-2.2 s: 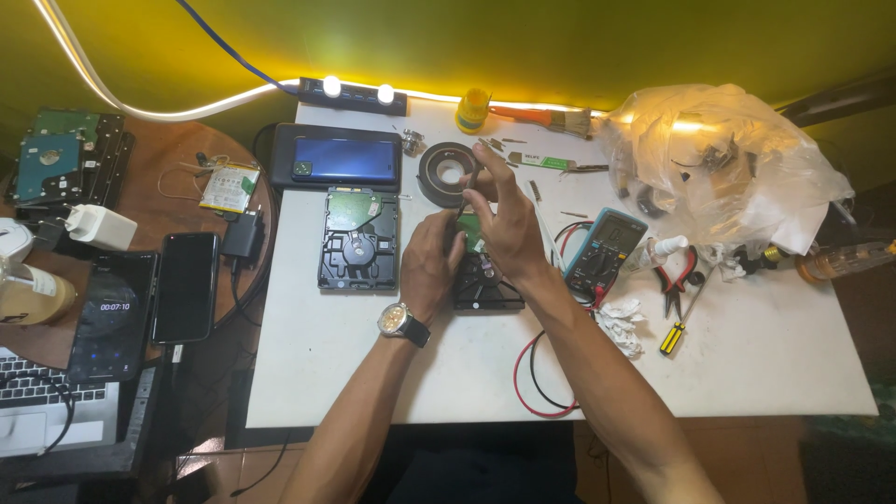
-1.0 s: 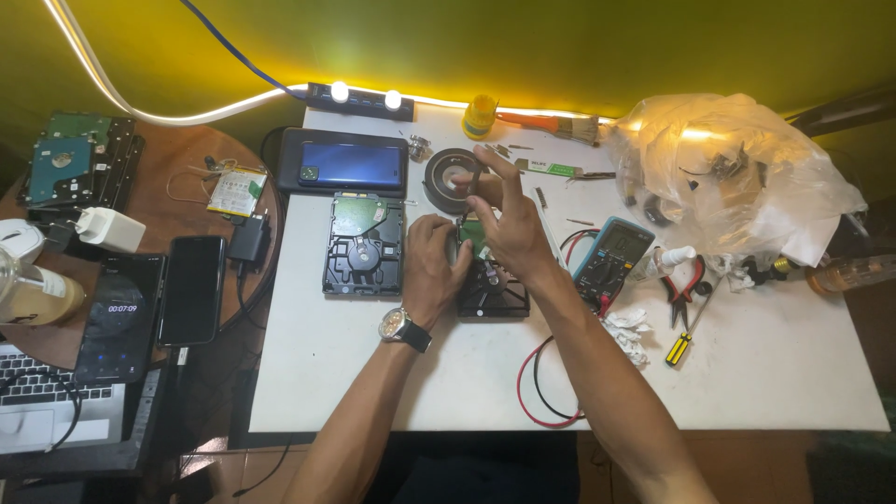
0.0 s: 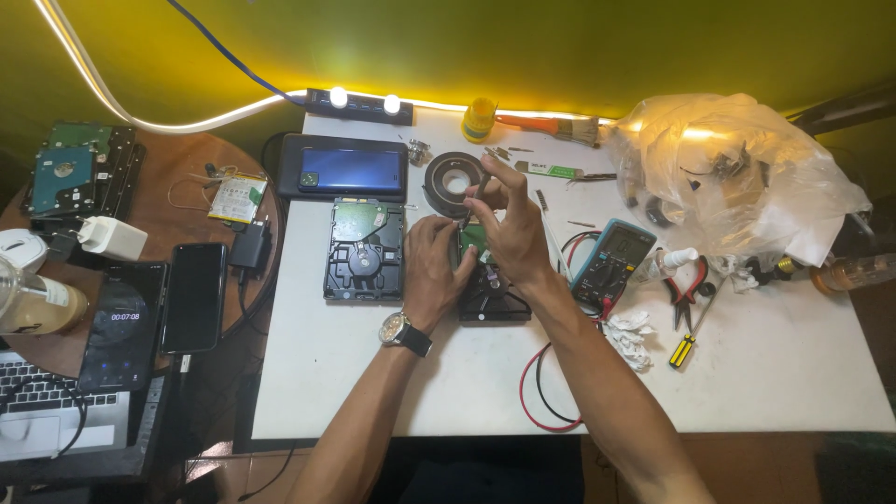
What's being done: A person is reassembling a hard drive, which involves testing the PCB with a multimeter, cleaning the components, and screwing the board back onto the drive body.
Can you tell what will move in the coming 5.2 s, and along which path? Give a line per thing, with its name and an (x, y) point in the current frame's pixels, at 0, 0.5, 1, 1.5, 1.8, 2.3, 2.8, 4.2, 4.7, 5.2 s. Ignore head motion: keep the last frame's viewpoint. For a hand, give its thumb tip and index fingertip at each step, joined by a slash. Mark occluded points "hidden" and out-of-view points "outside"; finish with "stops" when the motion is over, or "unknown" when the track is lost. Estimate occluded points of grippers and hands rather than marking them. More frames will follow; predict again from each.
Seagate hard drive with white label and green circuit board: (489, 276) (490, 274) (488, 277) (490, 275) (485, 281) (486, 278) (486, 278) (496, 273) (424, 244) (366, 242)
slim metal precision screwdriver: (475, 199) (473, 203) (476, 200) (483, 192) (463, 221) (449, 267) hidden hidden (421, 302) (421, 302)
left hand: (473, 247)/(456, 229) (473, 246)/(458, 227) (472, 246)/(457, 226) (467, 248)/(454, 227) (457, 255)/(444, 235) (440, 267)/(434, 249) (448, 257)/(440, 238) (474, 273)/(459, 247) (397, 248)/(377, 226) (343, 249)/(319, 223)
right hand: (469, 202)/(484, 157) (467, 203)/(479, 161) (468, 202)/(483, 162) (469, 193)/(505, 137) (449, 224)/(474, 169) (441, 241)/(439, 223) (518, 254)/(520, 236) (525, 269)/(529, 252) (453, 239)/(457, 215) (398, 239)/(404, 216)

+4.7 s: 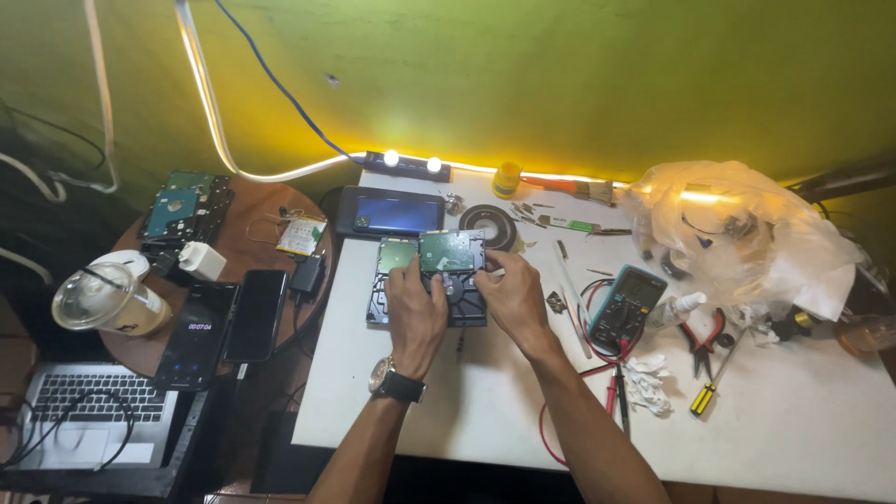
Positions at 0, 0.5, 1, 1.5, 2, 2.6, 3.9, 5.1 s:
Seagate hard drive with white label and green circuit board: (455, 277) (405, 274) (406, 274) (404, 278) (391, 274) (391, 274) (397, 274) (493, 247)
left hand: (433, 277)/(417, 259) (387, 277)/(368, 255) (386, 277)/(368, 257) (388, 277)/(369, 258) (350, 278)/(345, 268) (250, 241)/(251, 232) (367, 268)/(366, 261) (455, 229)/(504, 235)
right hand: (480, 274)/(485, 255) (433, 273)/(439, 256) (433, 275)/(440, 260) (433, 275)/(442, 260) (401, 260)/(406, 249) (280, 252)/(284, 252) (429, 278)/(441, 257) (516, 250)/(514, 238)

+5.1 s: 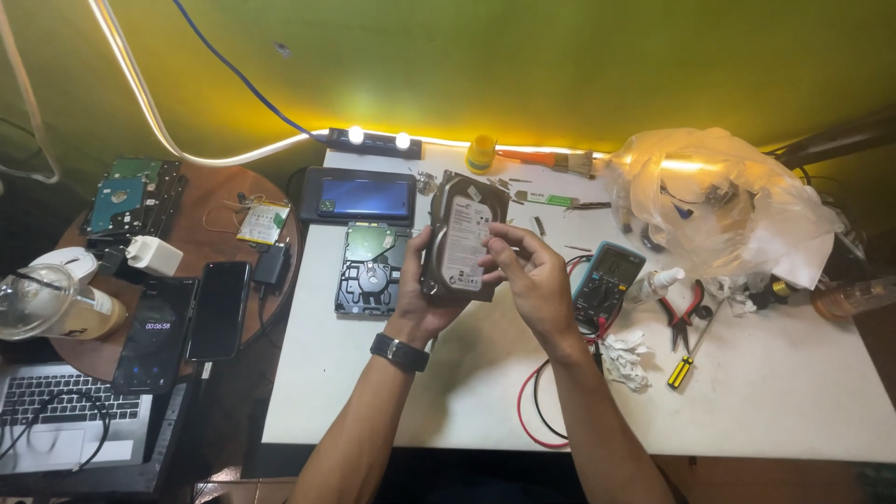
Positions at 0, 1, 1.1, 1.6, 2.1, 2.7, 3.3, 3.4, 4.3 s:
Seagate hard drive with white label and green circuit board: (466, 238) (452, 250) (472, 255) (611, 292) (541, 282) (552, 288) (545, 294) stops
small clear spray bottle: (658, 283) (658, 283) (658, 283) (659, 296) (659, 310) (675, 332) (637, 337) (637, 333) (627, 342)
left hand: (426, 218)/(480, 220) (410, 230)/(462, 222) (423, 232)/(485, 229) (560, 254)/(608, 266) (498, 246)/(545, 256) (519, 245)/(555, 269) (504, 256)/(541, 278) (500, 260)/(536, 279) (507, 262)/(546, 276)
right hand: (493, 238)/(492, 224) (532, 290)/(532, 283) (551, 295)/(550, 287) (619, 302)/(659, 265) (677, 311)/(714, 263) (696, 315)/(710, 262) (627, 321)/(653, 297) (621, 323)/(644, 299) (610, 329)/(632, 309)

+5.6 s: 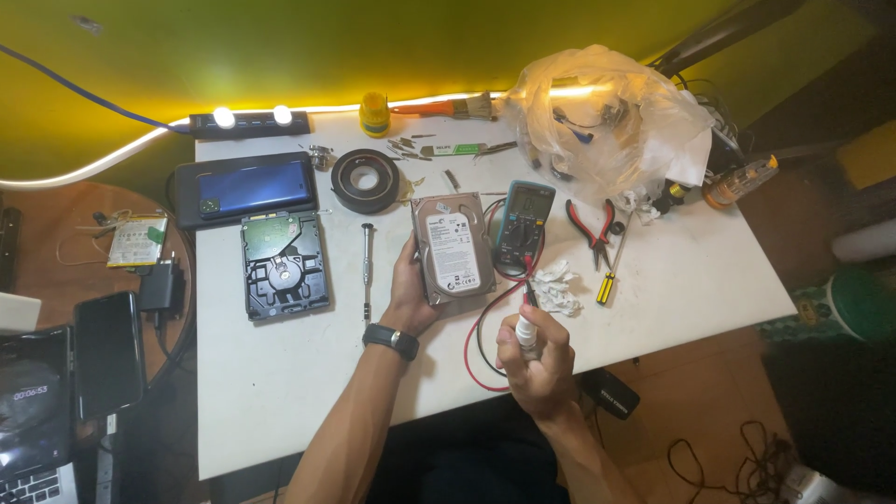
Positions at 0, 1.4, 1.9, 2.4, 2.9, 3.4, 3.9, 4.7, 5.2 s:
small clear spray bottle: (528, 337) (604, 218) (590, 221) stops
crumpled white tissue: (559, 288) (559, 288) (564, 276) (520, 268) (476, 241) (466, 218) (440, 278) (430, 292) (416, 206)
left hand: (420, 226)/(463, 223) (424, 224)/(463, 230) (420, 230)/(458, 235) (418, 232)/(457, 234) (416, 220)/(468, 232) (415, 213)/(466, 227) (409, 224)/(458, 233) (414, 224)/(462, 238) (411, 206)/(456, 210)
right hand: (506, 334)/(522, 315) (587, 220)/(620, 197) (538, 281)/(552, 271) (522, 287)/(515, 272) (431, 290)/(470, 247) (437, 249)/(467, 218) (415, 328)/(442, 274) (422, 351)/(432, 297) (394, 279)/(411, 232)

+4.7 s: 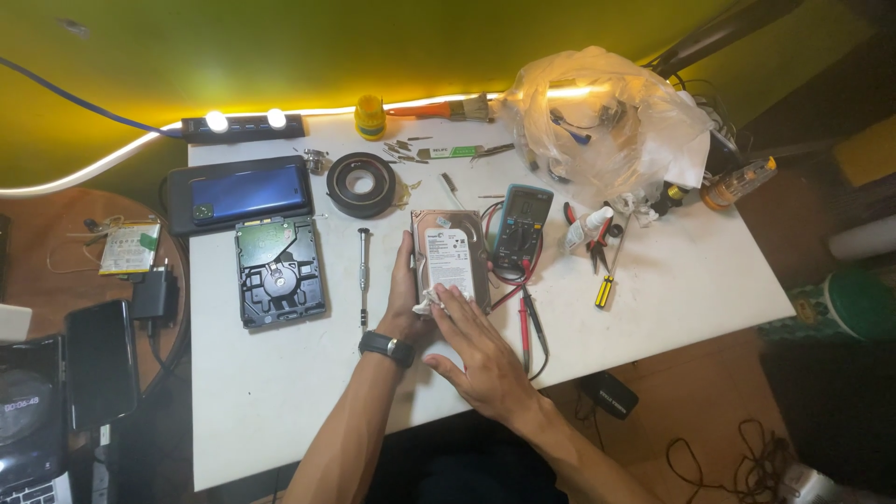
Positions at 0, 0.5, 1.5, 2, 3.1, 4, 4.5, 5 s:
crumpled white tissue: (427, 301) (413, 213) (425, 308) (418, 302) (463, 305) (444, 306) (433, 306) (484, 290)
left hand: (410, 231)/(460, 244) (407, 212)/(454, 216) (400, 231)/(447, 241) (398, 237)/(457, 236) (396, 227)/(460, 230) (398, 234)/(448, 230) (395, 231)/(448, 227) (393, 224)/(454, 224)
right hand: (420, 360)/(429, 305) (390, 288)/(408, 239) (417, 373)/(425, 315) (400, 358)/(419, 307) (465, 312)/(466, 305) (412, 291)/(418, 292) (439, 317)/(431, 311) (490, 302)/(480, 298)

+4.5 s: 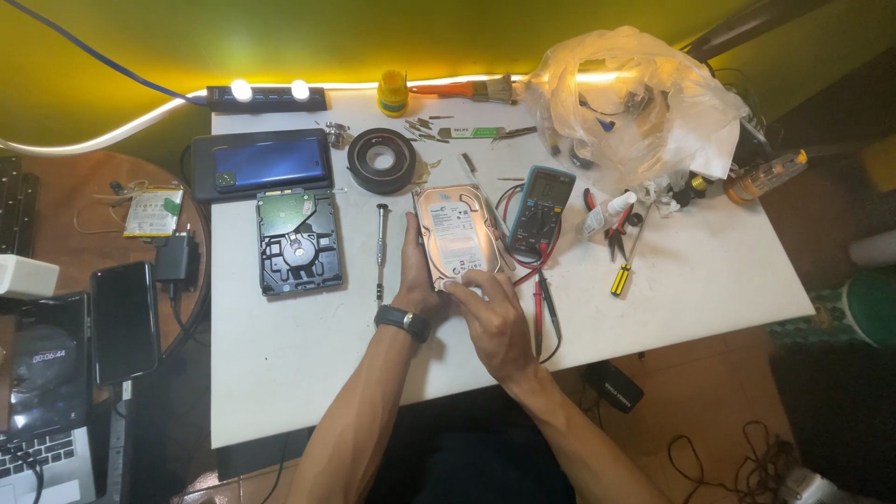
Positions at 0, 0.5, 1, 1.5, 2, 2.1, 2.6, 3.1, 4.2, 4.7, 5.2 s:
crumpled white tissue: (451, 284) (502, 271) (487, 263) (472, 218) (451, 272) (462, 255) (474, 203) (430, 205) (439, 198) (485, 196) (460, 186)
left hand: (416, 207)/(468, 207) (415, 199)/(475, 204) (418, 199)/(472, 205) (415, 205)/(467, 212) (415, 211)/(467, 213) (415, 215)/(468, 221) (429, 202)/(475, 212) (422, 198)/(463, 204) (428, 208)/(466, 213) (438, 203)/(477, 212) (436, 200)/(476, 207)
right hand: (456, 296)/(448, 289) (508, 283)/(497, 279) (490, 272)/(482, 268) (483, 242)/(472, 227) (464, 293)/(446, 277) (471, 280)/(454, 263) (484, 201)/(472, 188) (438, 207)/(433, 199) (438, 185)/(431, 189) (493, 185)/(484, 189) (452, 189)/(443, 164)

